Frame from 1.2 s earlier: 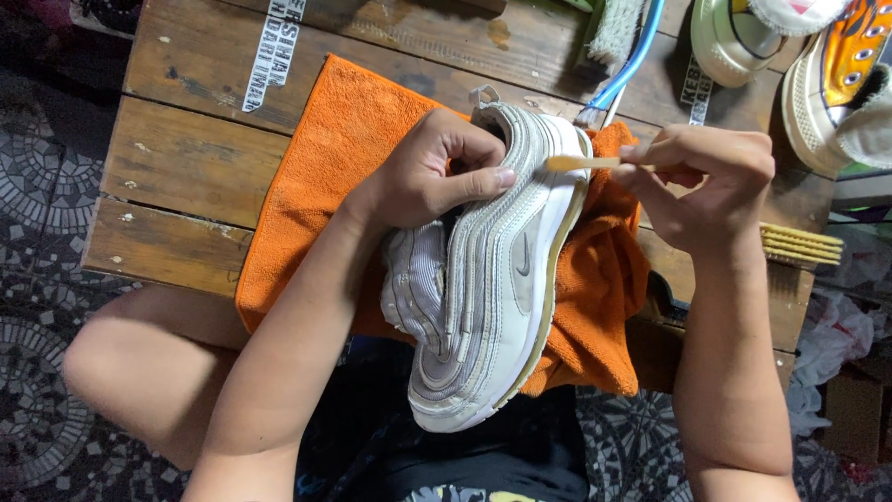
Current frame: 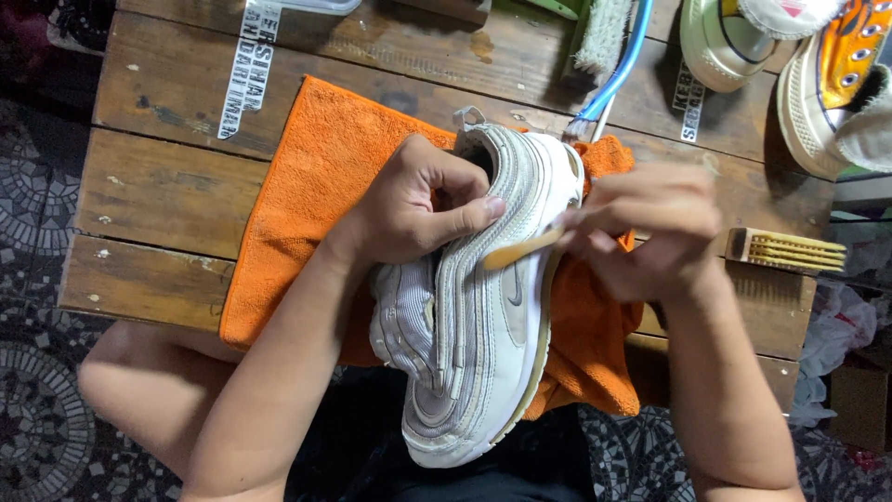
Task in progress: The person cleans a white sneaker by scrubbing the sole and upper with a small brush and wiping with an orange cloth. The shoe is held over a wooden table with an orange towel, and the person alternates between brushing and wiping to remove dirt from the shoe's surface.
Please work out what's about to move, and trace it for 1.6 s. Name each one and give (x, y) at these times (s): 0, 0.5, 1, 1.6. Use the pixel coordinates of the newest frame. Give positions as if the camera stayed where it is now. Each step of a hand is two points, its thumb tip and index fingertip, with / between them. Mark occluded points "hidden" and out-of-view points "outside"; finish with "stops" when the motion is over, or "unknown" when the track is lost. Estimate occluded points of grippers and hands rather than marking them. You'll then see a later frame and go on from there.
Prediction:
small wooden toothbrush: (537, 243) (574, 207) (567, 204) hidden
left hand: (506, 204)/(455, 226) (509, 205)/(443, 221) (495, 204)/(438, 221) (487, 230)/(413, 224)
right hand: (571, 223)/(578, 225) (602, 207)/(593, 208) (594, 182)/(613, 207) (693, 126)/(687, 159)

